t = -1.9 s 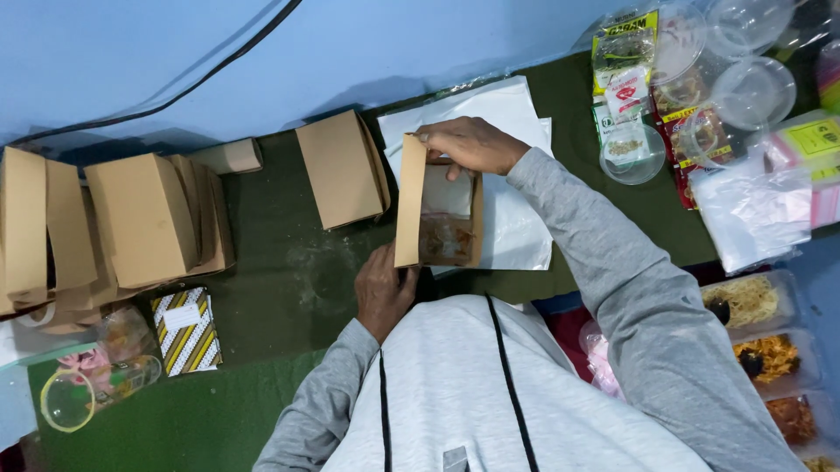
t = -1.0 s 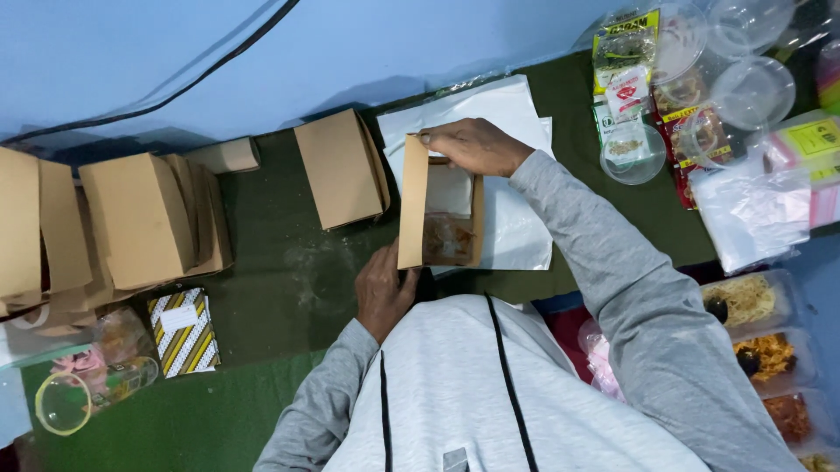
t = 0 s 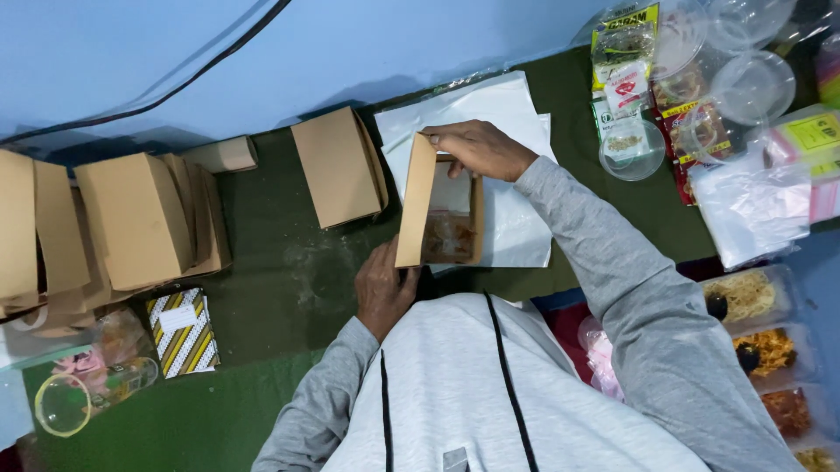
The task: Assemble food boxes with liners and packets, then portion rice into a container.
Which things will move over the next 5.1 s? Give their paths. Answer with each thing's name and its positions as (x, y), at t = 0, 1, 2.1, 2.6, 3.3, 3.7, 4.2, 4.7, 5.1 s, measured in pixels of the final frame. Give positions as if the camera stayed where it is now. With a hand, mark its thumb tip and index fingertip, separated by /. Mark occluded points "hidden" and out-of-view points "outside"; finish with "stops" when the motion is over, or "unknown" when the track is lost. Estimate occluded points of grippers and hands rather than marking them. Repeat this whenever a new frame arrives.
brown cardboard food box: (440, 203) (444, 203) (442, 209) (442, 208) (443, 216) (442, 216) (441, 221) (437, 218) (433, 218)
left hand: (412, 264)/(402, 237) (419, 264)/(415, 240) (420, 269)/(407, 245) (428, 279)/(407, 241) (428, 275)/(415, 245) (432, 278)/(415, 249) (429, 275)/(417, 252) stops
right hand: (434, 141)/(422, 132) (480, 165)/(471, 138) (465, 196)/(474, 179) (460, 167)/(468, 140) (456, 166)/(466, 155) (457, 160)/(465, 154) (458, 162)/(458, 153) (458, 191)/(463, 174) (456, 205)/(464, 192)

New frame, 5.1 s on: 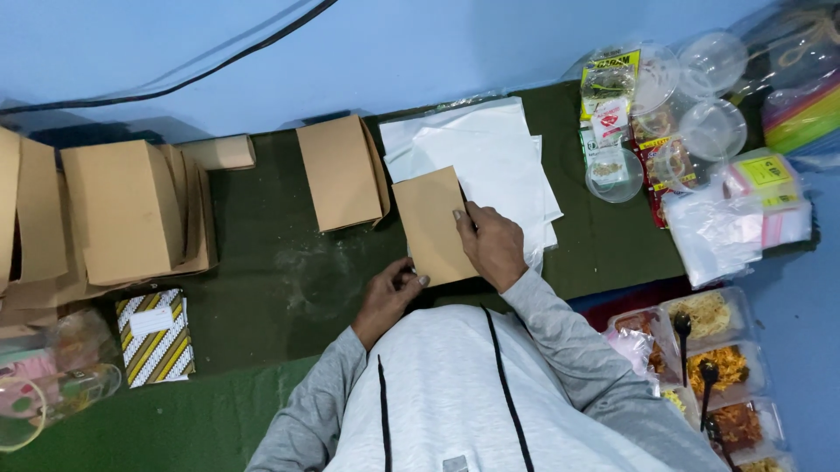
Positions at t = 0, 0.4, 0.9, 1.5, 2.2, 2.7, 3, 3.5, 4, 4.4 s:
right hand: (458, 215)/(465, 203) (457, 222)/(465, 208) (460, 221)/(470, 207) (474, 243)/(473, 238) (481, 271)/(473, 236) (479, 270)/(472, 242) (479, 272)/(473, 251) (479, 270)/(477, 255) (482, 238)/(482, 230) (449, 191)/(460, 162)

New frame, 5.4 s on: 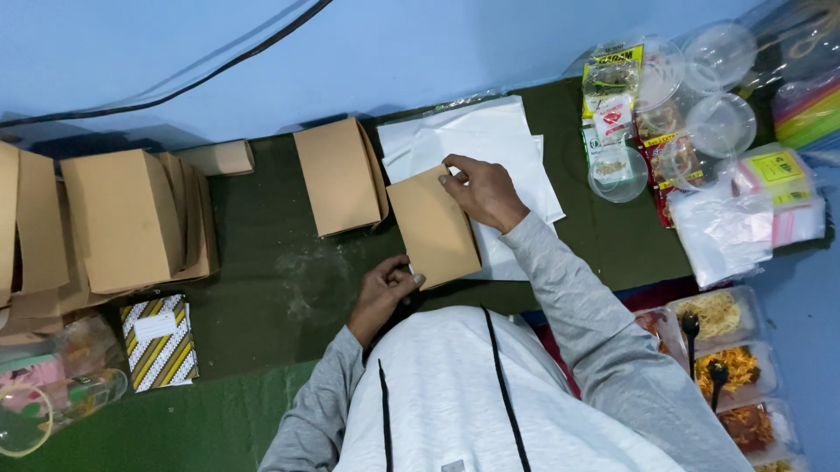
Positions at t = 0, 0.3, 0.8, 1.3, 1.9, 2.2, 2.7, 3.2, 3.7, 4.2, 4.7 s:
left hand: (420, 278)/(409, 261) (420, 278)/(409, 261) (420, 279)/(408, 261) (420, 278)/(409, 260) (420, 278)/(408, 259) (395, 264)/(398, 265) (460, 202)/(451, 160) (467, 196)/(450, 170) (461, 199)/(452, 177) stops
right hand: (448, 180)/(444, 165) (450, 174)/(441, 165) (440, 174)/(445, 169) (446, 182)/(448, 170) (448, 181)/(455, 168) (465, 173)/(459, 170) (474, 194)/(461, 171) (471, 196)/(463, 184) (469, 189)/(465, 182) stops

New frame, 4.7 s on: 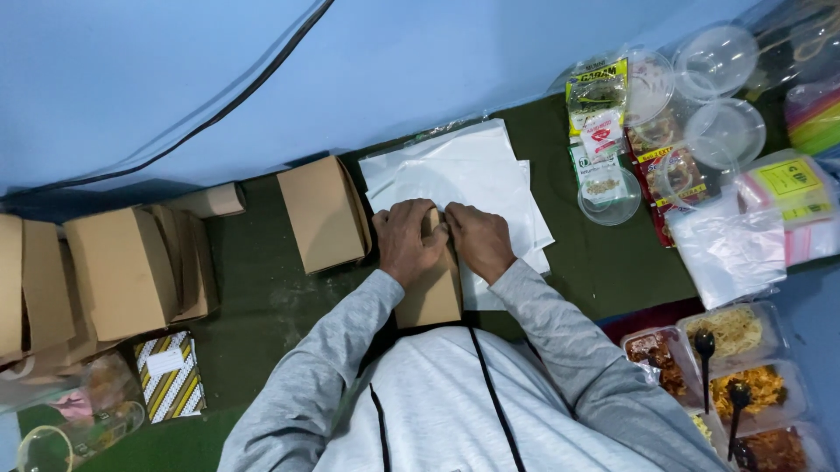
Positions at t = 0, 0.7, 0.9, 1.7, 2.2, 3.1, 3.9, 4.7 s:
left hand: (442, 229)/(433, 211) (436, 225)/(434, 207) (437, 226)/(433, 206) (442, 223)/(433, 213) (440, 219)/(431, 205) (403, 305)/(386, 285) (403, 304)/(395, 292) (403, 303)/(396, 286)
right hand: (449, 219)/(448, 212) (450, 221)/(442, 207) (451, 223)/(440, 207) (449, 219)/(441, 205) (444, 220)/(442, 213) (462, 276)/(462, 260) (453, 296)/(457, 282) (437, 236)/(441, 204)

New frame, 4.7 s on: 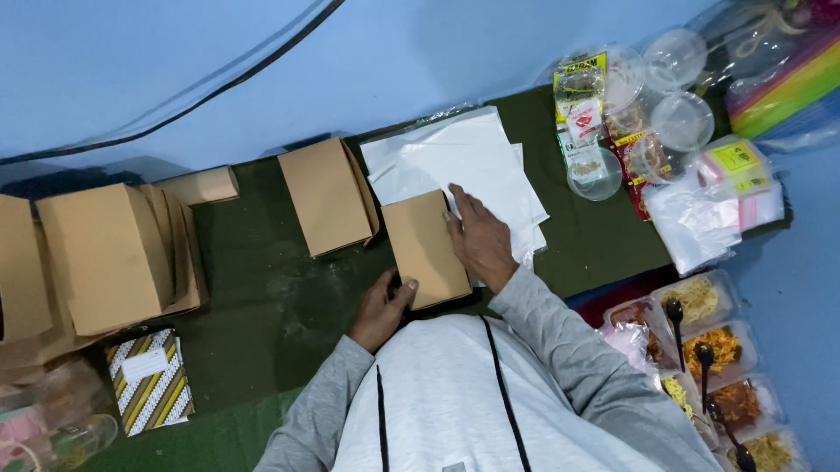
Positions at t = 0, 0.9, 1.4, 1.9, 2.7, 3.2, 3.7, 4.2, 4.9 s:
brown cardboard food box: (427, 249) (429, 251) (422, 251) (434, 245) (318, 187) (318, 189) (321, 200) stops
left hand: (417, 279)/(403, 268) (421, 280)/(401, 265) (414, 268)/(406, 259) (416, 272)/(409, 254) (394, 301)/(395, 291) (390, 299)/(395, 290) (352, 284)/(356, 277) (342, 274)/(296, 253) (353, 265)/(304, 233)
right hand: (450, 211)/(451, 181) (445, 222)/(456, 192) (441, 233)/(445, 207) (453, 229)/(459, 202) (332, 161)/(339, 141) (327, 169)/(341, 152) (338, 186)/(352, 166) (354, 195)/(361, 177) (373, 242)/(366, 208)

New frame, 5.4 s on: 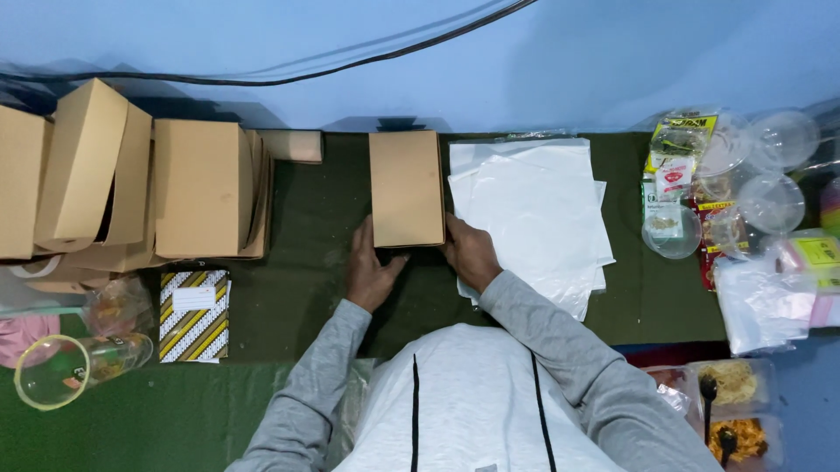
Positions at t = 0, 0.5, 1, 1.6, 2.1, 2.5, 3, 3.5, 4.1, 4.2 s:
left hand: (407, 259)/(372, 212) (397, 256)/(365, 217) (386, 249)/(381, 220) (374, 245)/(371, 215) (400, 279)/(400, 300) (440, 295)/(431, 316) (441, 309)/(436, 322) (438, 305)/(439, 311) stops
right hand: (447, 244)/(441, 214) (449, 245)/(449, 237) (441, 237)/(440, 232) (439, 236)/(436, 222) (486, 243)/(502, 259) (635, 256)/(666, 237) (640, 251)/(644, 252) (611, 288)/(617, 294) (594, 287)/(595, 299) (580, 296)/(587, 309)

